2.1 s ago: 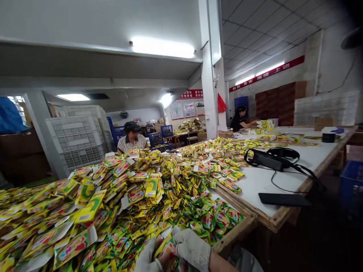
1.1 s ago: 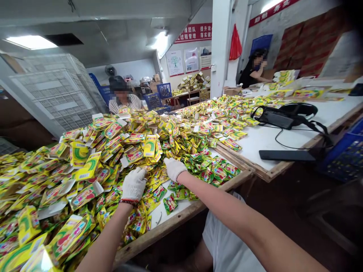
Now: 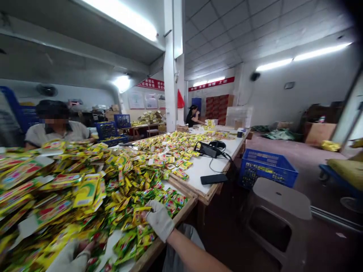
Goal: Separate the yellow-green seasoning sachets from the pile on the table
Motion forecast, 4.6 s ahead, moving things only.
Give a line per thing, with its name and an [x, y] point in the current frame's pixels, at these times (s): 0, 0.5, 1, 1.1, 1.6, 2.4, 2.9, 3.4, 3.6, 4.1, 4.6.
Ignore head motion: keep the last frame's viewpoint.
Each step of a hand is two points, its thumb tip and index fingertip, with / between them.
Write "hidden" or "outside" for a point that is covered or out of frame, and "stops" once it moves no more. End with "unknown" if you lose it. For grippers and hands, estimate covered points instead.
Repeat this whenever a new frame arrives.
bunch of yellow-green sachets: [141, 216] [110, 247] [108, 260] [112, 257] [96, 267] [105, 271] hidden hidden hidden hidden hidden
yellow seasoning box: hidden hidden hidden hidden outside outside outside [145, 166] hidden hidden hidden
right hand: [142, 214]/[144, 212] [117, 242]/[118, 242] [101, 266]/[100, 255] [104, 260]/[104, 254] [94, 268]/[86, 263] [106, 267]/[103, 266] outside [149, 178]/[144, 181] [146, 189]/[144, 190] [141, 228]/[140, 217] [107, 236]/[104, 238]

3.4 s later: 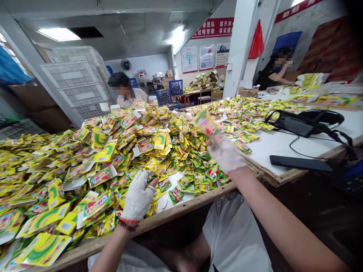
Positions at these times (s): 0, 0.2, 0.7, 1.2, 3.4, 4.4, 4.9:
bunch of yellow-green sachets: hidden hidden hidden hidden [169, 190] [177, 182] [180, 185]
yellow seasoning box: [95, 209] [95, 209] [95, 209] [95, 209] hidden [163, 190] [165, 192]
left hand: [158, 181]/[157, 177] [167, 187]/[165, 191] [172, 191]/[167, 188] [156, 185]/[151, 185] [123, 177]/[116, 170] [165, 195]/[159, 181] [170, 196]/[159, 182]
right hand: [212, 139]/[205, 141] [207, 149]/[203, 149] [196, 177]/[195, 169] [173, 172]/[171, 173] [168, 192]/[165, 185] [175, 179]/[175, 174] [177, 182]/[175, 181]

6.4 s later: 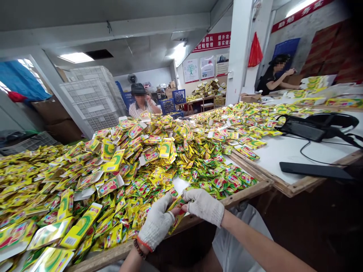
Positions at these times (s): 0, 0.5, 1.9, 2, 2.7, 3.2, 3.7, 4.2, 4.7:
yellow seasoning box: [178, 207] [241, 101] hidden hidden hidden hidden hidden hidden hidden
bunch of yellow-green sachets: hidden hidden [169, 190] [170, 191] [181, 198] [175, 197] [183, 199] [184, 202] hidden
yellow seasoning box: [82, 225] [82, 225] [82, 225] [82, 225] [84, 222] [152, 215] [166, 209] [172, 209] [176, 206]
left hand: [181, 209]/[180, 201] [132, 201]/[124, 211] [168, 195]/[162, 195] [168, 195]/[162, 194] [92, 225]/[87, 215] [160, 207]/[159, 197] [161, 218]/[164, 195] [166, 221]/[170, 196] [169, 218]/[172, 194]
right hand: [183, 208]/[188, 210] [184, 165]/[182, 163] [177, 192]/[175, 193] [177, 193]/[176, 192] [177, 197]/[176, 191] [172, 197]/[170, 188] [180, 199]/[177, 191] [184, 199]/[184, 198] [183, 198]/[185, 195]

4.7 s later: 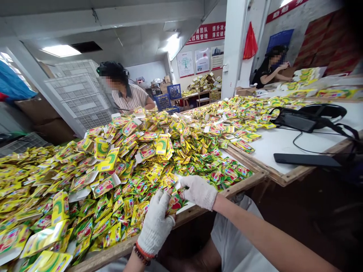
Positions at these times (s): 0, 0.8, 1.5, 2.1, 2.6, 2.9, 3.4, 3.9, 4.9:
bunch of yellow-green sachets: hidden hidden hidden [171, 179] [170, 186] [176, 193] [180, 201] [168, 210] hidden
yellow seasoning box: [52, 263] [52, 263] [52, 263] [52, 263] [52, 263] [52, 263] [74, 253] [94, 244] [177, 194]
left hand: [168, 214]/[170, 190] [169, 213]/[173, 189] [172, 202]/[169, 198] [171, 178]/[169, 173] [172, 187]/[169, 183] [178, 192]/[178, 191] [75, 245]/[82, 225] [95, 238]/[100, 221] unknown
right hand: [182, 193]/[183, 190] [187, 207]/[186, 211] [183, 201]/[183, 201] [202, 176]/[200, 173] [192, 188]/[189, 181] [179, 197]/[180, 184] [179, 198]/[178, 193] [165, 209]/[163, 203] [179, 201]/[175, 189]

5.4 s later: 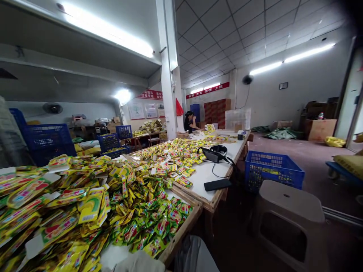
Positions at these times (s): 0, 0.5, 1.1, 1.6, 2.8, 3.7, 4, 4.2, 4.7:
bunch of yellow-green sachets: hidden hidden hidden [143, 249] outside [128, 260] [132, 251] [127, 244] [122, 264]
yellow seasoning box: [91, 208] [91, 208] [91, 208] [91, 208] [91, 208] [92, 207] [95, 207] [117, 226] outside

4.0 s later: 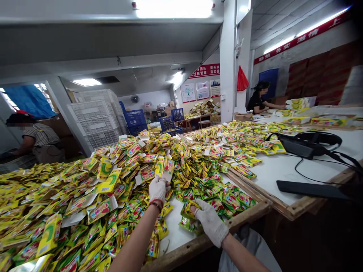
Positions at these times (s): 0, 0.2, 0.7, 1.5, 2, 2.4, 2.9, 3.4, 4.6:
bunch of yellow-green sachets: [191, 209] [188, 203] [185, 215] hidden hidden hidden hidden hidden hidden
yellow seasoning box: [164, 168] [179, 187] [170, 227] [181, 229] [178, 229] [178, 231] [177, 243] [213, 137] hidden
left hand: [166, 177]/[167, 181] [175, 203]/[174, 205] [167, 233]/[171, 214] [173, 240]/[172, 221] [169, 240]/[168, 219] [170, 243]/[170, 220] [178, 242]/[176, 235] [163, 211]/[164, 213] [171, 213]/[170, 216]
right hand: [190, 207]/[189, 207] [189, 198]/[186, 199] [184, 212]/[182, 212] [187, 218]/[185, 218] [186, 224]/[183, 218] [185, 220]/[182, 222] [181, 234]/[185, 241] [203, 176]/[198, 176] [173, 212]/[173, 206]

